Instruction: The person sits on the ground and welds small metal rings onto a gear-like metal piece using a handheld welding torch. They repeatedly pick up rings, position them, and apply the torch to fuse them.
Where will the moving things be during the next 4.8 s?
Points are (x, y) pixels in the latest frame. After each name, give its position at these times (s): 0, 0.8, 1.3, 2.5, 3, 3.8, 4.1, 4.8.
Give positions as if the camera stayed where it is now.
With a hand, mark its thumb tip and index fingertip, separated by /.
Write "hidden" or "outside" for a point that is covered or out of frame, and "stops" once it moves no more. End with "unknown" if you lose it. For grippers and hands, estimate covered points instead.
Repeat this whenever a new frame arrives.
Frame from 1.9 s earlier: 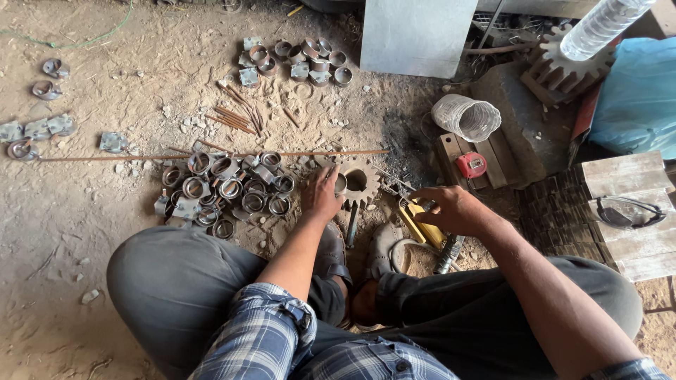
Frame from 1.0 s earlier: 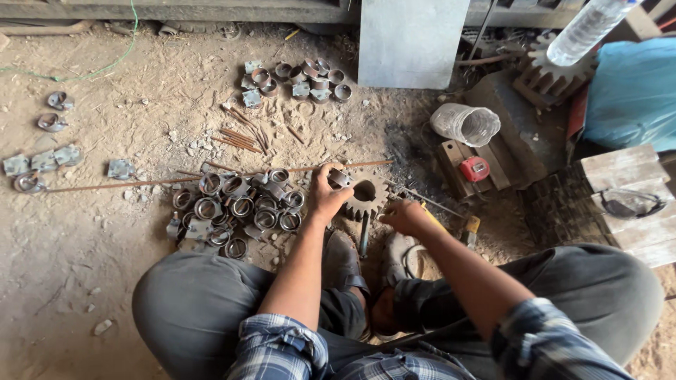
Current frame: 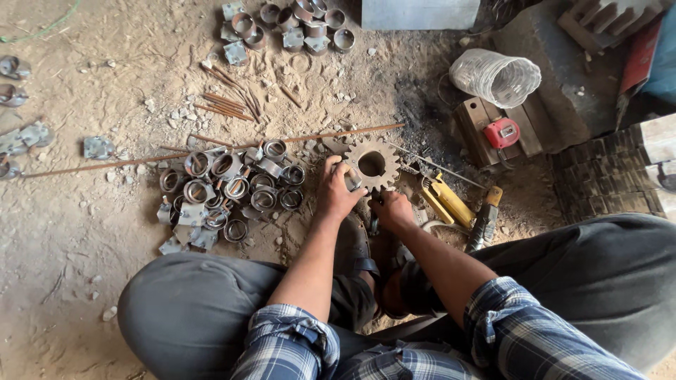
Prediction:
metal ring with square plate: (350, 177) (356, 169) (360, 170) (361, 169) (357, 171) (360, 178) stops
thick metal striking bar: (374, 215) (404, 172) (396, 156) (386, 172) (395, 171) (373, 142) (378, 173) (372, 179)
left hand: (365, 190)/(350, 174) (363, 179)/(348, 163) (357, 173)/(343, 171) (358, 170)/(342, 169) (347, 173)/(342, 171) (355, 178)/(337, 171) (355, 175)/(337, 171) (366, 180)/(345, 177)
right hand: (369, 203)/(376, 200) (398, 161)/(397, 153) (387, 153)/(387, 152) (389, 163)/(386, 164) (393, 158)/(394, 154) (387, 147)/(388, 145) (383, 158)/(380, 155) (379, 174)/(379, 163)

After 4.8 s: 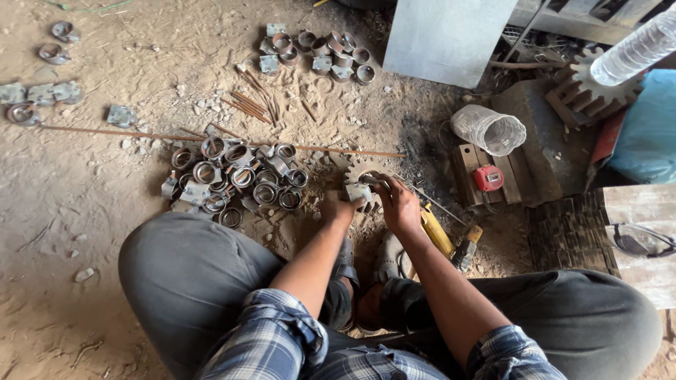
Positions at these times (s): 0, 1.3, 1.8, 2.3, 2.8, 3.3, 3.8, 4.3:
thick metal striking bar: (374, 180) (373, 180) (381, 147) (384, 152) (381, 183) stops
right hand: (377, 185)/(378, 177) (373, 184)/(373, 177) (390, 151)/(389, 155) (391, 160)/(389, 162) (379, 179)/(383, 179) (379, 173)/(378, 173) (383, 176)/(381, 177) (380, 169)/(379, 170)

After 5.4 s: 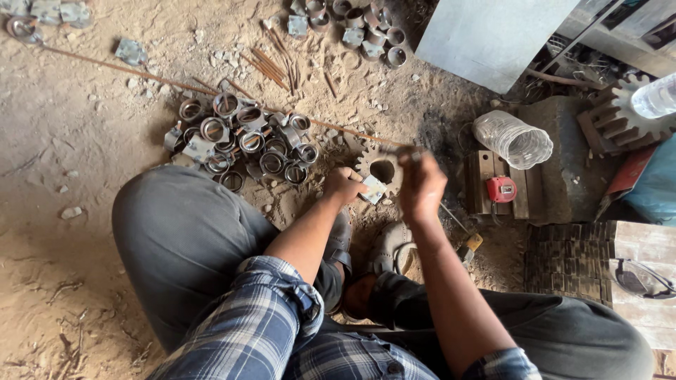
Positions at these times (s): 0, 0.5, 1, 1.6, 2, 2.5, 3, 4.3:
metal ring with square plate: (372, 189) (351, 161) (343, 139) (344, 138) (342, 145) (347, 148) (361, 160) (364, 163)
thick metal striking bar: (399, 153) (401, 183) (407, 155) (391, 170) (374, 152) (382, 172) (375, 226) (365, 217)
welding electrode holder: (467, 251) (467, 251) (467, 251) (467, 251) (467, 251) (467, 251) (467, 251) (445, 264)
left hand: (366, 188)/(360, 183) (344, 163)/(338, 161) (340, 143)/(331, 144) (342, 143)/(333, 145) (340, 149)/(332, 149) (344, 152)/(335, 150) (357, 164)/(345, 147) (356, 166)/(350, 153)
right hand: (406, 156)/(400, 157) (408, 174)/(409, 177) (417, 161)/(411, 168) (398, 165)/(397, 168) (384, 148)/(384, 148) (384, 175)/(385, 175) (384, 208)/(386, 204) (447, 242)/(472, 262)

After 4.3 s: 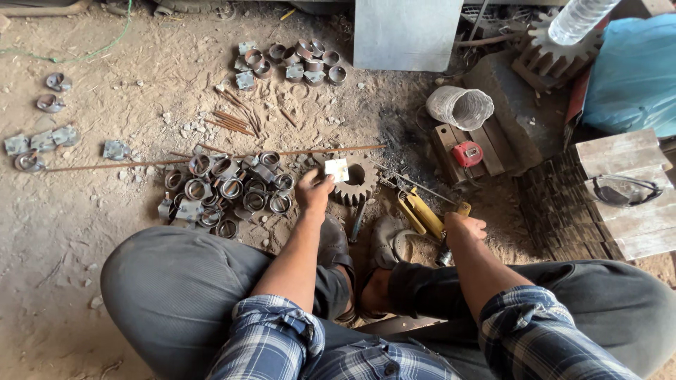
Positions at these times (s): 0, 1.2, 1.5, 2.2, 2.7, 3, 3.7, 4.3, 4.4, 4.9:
metal ring with square plate: (336, 171) (334, 177) (333, 176) (336, 181) (343, 188) stops
welding electrode holder: (451, 237) (452, 233) (454, 222) (433, 211) stops
left hand: (332, 177)/(324, 167) (333, 183)/(324, 174) (333, 182)/(324, 173) (339, 190)/(335, 180) (337, 200)/(335, 186) (322, 188)/(313, 179) (317, 158)/(312, 156) (251, 138)/(249, 140) (241, 141)/(238, 141) (247, 136)/(241, 143)
right hand: (447, 217)/(478, 228) (451, 211)/(472, 224) (455, 202)/(470, 217) (440, 188)/(442, 201) (443, 188)/(440, 199) (438, 192)/(441, 205) (458, 98)/(466, 88) (453, 135)/(458, 127) (450, 134)/(455, 127) (440, 136)/(446, 133)

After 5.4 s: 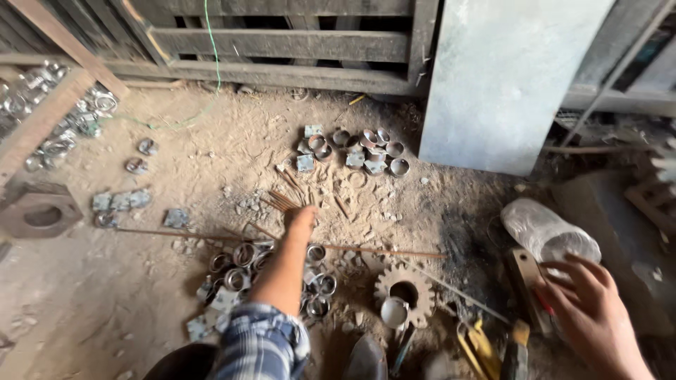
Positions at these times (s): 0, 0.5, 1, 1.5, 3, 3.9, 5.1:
metal ring with square plate: (395, 312) (395, 312) (391, 301) (387, 291) (435, 257) (430, 281) (401, 266)
short rusty rod: hidden (383, 252) (454, 267) (446, 275) (466, 276) (451, 286) (422, 295)
left hand: (316, 206)/(312, 213) (379, 256)/(373, 261) (429, 296)/(432, 294) (397, 303)/(378, 266) (435, 272)/(438, 235) (429, 299)/(440, 254) (398, 280)/(396, 267)
right hand: (538, 278)/(546, 262) (544, 288)/(551, 268) (444, 281)/(434, 281) (453, 298)/(456, 293) (487, 295)/(482, 281) (467, 296)/(460, 302) (550, 221)/(544, 217)

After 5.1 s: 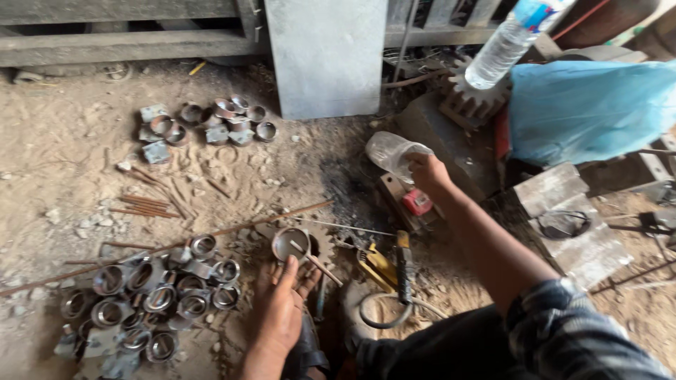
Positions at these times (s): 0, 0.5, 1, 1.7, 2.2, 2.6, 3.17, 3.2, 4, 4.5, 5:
metal ring with square plate: (292, 245) (303, 263) (293, 254) (289, 254) (304, 255) (292, 251) (263, 251) (264, 251) (286, 247) (288, 248) (289, 257)
short rusty rod: (318, 265) (325, 286) (312, 276) (312, 280) (318, 281) (318, 281) (290, 270) (290, 270) (304, 271) (307, 267) (310, 283)
shiny steel ring: hidden hidden hidden (416, 174) (321, 249) (296, 252) (267, 252) (268, 251) (285, 248) (288, 250) (288, 260)
left hand: (291, 260)/(287, 247) (299, 273)/(299, 263) (292, 266)/(290, 257) (291, 267)/(287, 259) (304, 267)/(299, 252) (296, 267)/(291, 250) (260, 266)/(254, 245) (260, 266)/(251, 244) (285, 260)/(272, 229) (290, 261)/(275, 230) (298, 273)/(281, 241)
right hand: (409, 164)/(404, 161) (392, 169)/(392, 172) (386, 170)/(386, 170) (412, 179)/(409, 163) (320, 258)/(314, 242) (308, 258)/(297, 245) (305, 294)/(307, 301) (306, 293)/(307, 302) (318, 283)/(309, 295) (319, 281)/(321, 296) (328, 289)/(323, 283)

